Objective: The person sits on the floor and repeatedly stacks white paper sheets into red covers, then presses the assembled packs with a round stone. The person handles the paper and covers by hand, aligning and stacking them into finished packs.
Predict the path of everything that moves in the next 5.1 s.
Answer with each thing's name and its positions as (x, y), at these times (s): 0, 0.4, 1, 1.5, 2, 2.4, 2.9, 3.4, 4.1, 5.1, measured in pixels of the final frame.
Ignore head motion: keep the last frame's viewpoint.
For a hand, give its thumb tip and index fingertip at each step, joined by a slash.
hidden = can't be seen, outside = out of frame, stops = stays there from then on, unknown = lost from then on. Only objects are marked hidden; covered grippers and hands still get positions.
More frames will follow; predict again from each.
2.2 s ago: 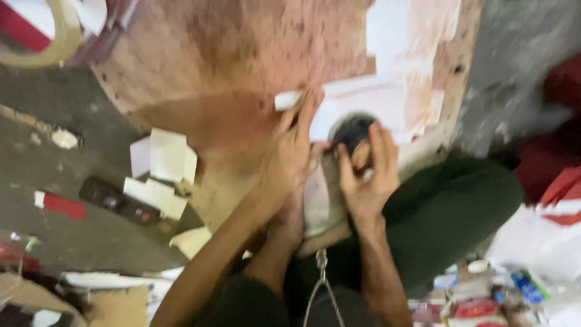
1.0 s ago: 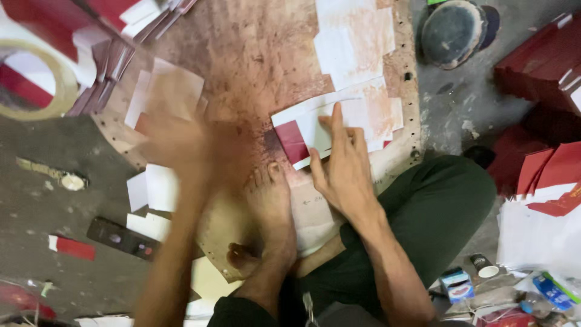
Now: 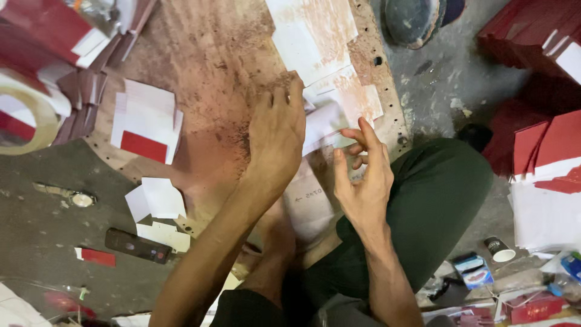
stack of white and red paper covers: (316, 127) (321, 141) (276, 209) (262, 188) (234, 173) (252, 168) (254, 164) (251, 167) (245, 167) (247, 164)
left hand: (291, 115)/(293, 95) (293, 133)/(294, 101) (246, 223)/(256, 197) (251, 197)/(245, 175) (222, 198)/(210, 170) (227, 188)/(220, 171) (252, 191)/(240, 173) (250, 191)/(242, 173) (240, 183)/(227, 164) (250, 181)/(237, 164)
right hand: (339, 154)/(362, 121) (336, 175)/(355, 151) (296, 212)/(292, 199) (261, 189)/(266, 180) (276, 198)/(279, 172) (286, 169)/(284, 158) (279, 174)/(277, 161) (268, 172)/(267, 158) (268, 166)/(266, 151) (272, 169)/(267, 154)

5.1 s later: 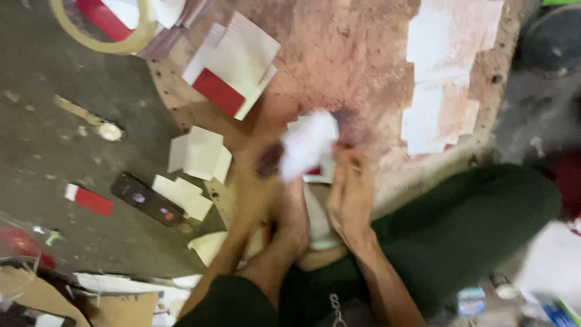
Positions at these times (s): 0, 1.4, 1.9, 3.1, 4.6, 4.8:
stack of white and red paper covers: (301, 145) (305, 144) (300, 153) (299, 143) (299, 161) (295, 139)
left hand: (297, 165)/(287, 144) (296, 167)/(288, 150) (290, 158)/(276, 142) (293, 160)/(286, 143) (295, 176)/(283, 154) (294, 173)/(284, 155)
right hand: (330, 158)/(328, 141) (328, 156)/(325, 144) (324, 166)/(327, 152) (319, 156)/(326, 139) (320, 165)/(326, 148) (317, 164)/(323, 145)

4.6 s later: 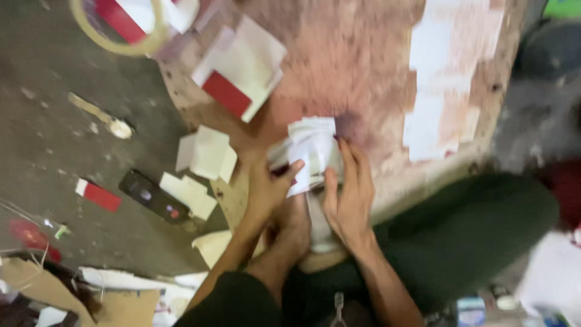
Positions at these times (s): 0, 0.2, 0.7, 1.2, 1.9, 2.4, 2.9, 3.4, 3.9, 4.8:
stack of white and red paper covers: (305, 158) (302, 136) (303, 146) (305, 150) (301, 136) (289, 137) (312, 117) (290, 114) (285, 102) (301, 144)
left hand: (300, 173)/(289, 151) (299, 170)/(289, 153) (296, 161)/(279, 143) (301, 162)/(288, 148) (290, 135)/(281, 120) (299, 151)/(293, 139) (284, 152)/(279, 132) (290, 160)/(282, 138) (298, 163)/(285, 145) (289, 147)/(277, 131)
right hand: (326, 163)/(332, 147) (323, 162)/(330, 144) (325, 158)/(334, 138) (322, 160)/(331, 139) (320, 161)/(330, 139) (327, 151)/(333, 148) (336, 225)/(333, 195) (321, 170)/(324, 154) (327, 164)/(329, 148) (321, 155)/(329, 136)

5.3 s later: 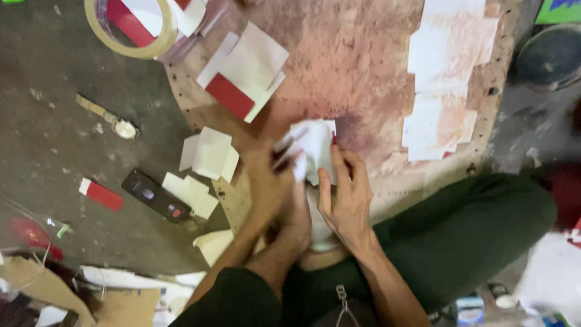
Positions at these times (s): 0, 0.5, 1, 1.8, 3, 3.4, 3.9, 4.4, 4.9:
stack of white and red paper covers: (305, 150) (306, 153) (300, 148) (300, 151) (310, 152) (307, 138) (308, 148) (284, 129) (298, 174)
left hand: (292, 149)/(277, 129) (293, 140)/(284, 130) (287, 138)/(279, 131) (289, 146)/(280, 142) (296, 154)/(283, 149) (293, 147)/(282, 143) (301, 148)/(292, 128) (312, 169)/(307, 139) (256, 100)/(243, 91)
right hand: (318, 163)/(330, 141) (320, 164)/(327, 144) (318, 164)/(325, 146) (318, 171)/(326, 154) (334, 168)/(346, 157) (314, 173)/(322, 155) (328, 170)/(322, 149) (320, 139)/(318, 120) (273, 76)/(292, 53)

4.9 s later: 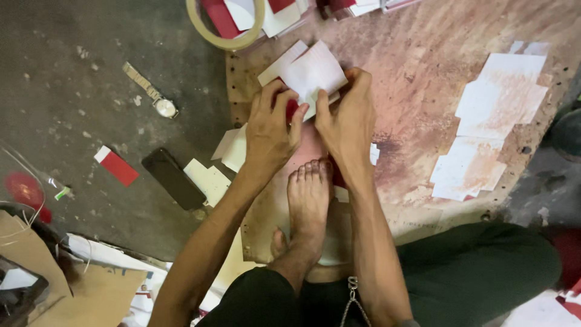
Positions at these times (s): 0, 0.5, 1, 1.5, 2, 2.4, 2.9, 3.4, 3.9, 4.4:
stack of white and red paper covers: (304, 80) (317, 164) (347, 185) (335, 155) (313, 162) (333, 186) (327, 170) (320, 162) (319, 148) (319, 139)
left hand: (299, 108)/(290, 97) (311, 173)/(311, 156) (314, 196)/(327, 174) (307, 182)/(306, 154) (307, 170)/(304, 149) (312, 184)/(310, 163) (313, 185)/(312, 165) (312, 188)/(312, 167) (310, 192)/(311, 170) (311, 194)/(314, 172)
right hand: (323, 89)/(346, 72) (352, 171)/(360, 162) (348, 185)/(362, 175) (349, 209)/(364, 190) (352, 195)/(356, 180) (359, 197)/(359, 181) (352, 190)/(359, 173) (346, 186)/(358, 168) (342, 187)/(358, 169) (345, 188)/(361, 172)

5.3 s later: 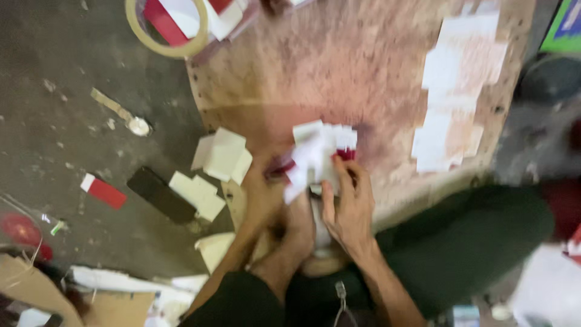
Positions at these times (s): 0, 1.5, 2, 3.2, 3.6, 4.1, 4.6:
stack of white and red paper covers: (304, 165) (294, 139) (295, 135) (307, 166) (300, 146) (284, 128) (283, 130)
left hand: (296, 178)/(292, 159) (288, 171)/(282, 152) (289, 175)/(282, 159) (282, 160)/(271, 144) (301, 183)/(290, 170) (299, 174)/(278, 158) (292, 146)/(279, 131)
right hand: (323, 172)/(330, 155) (326, 177)/(334, 159) (326, 178)/(338, 157) (322, 177)/(333, 155) (319, 179)/(330, 162) (322, 180)/(331, 158) (321, 186)/(329, 168)

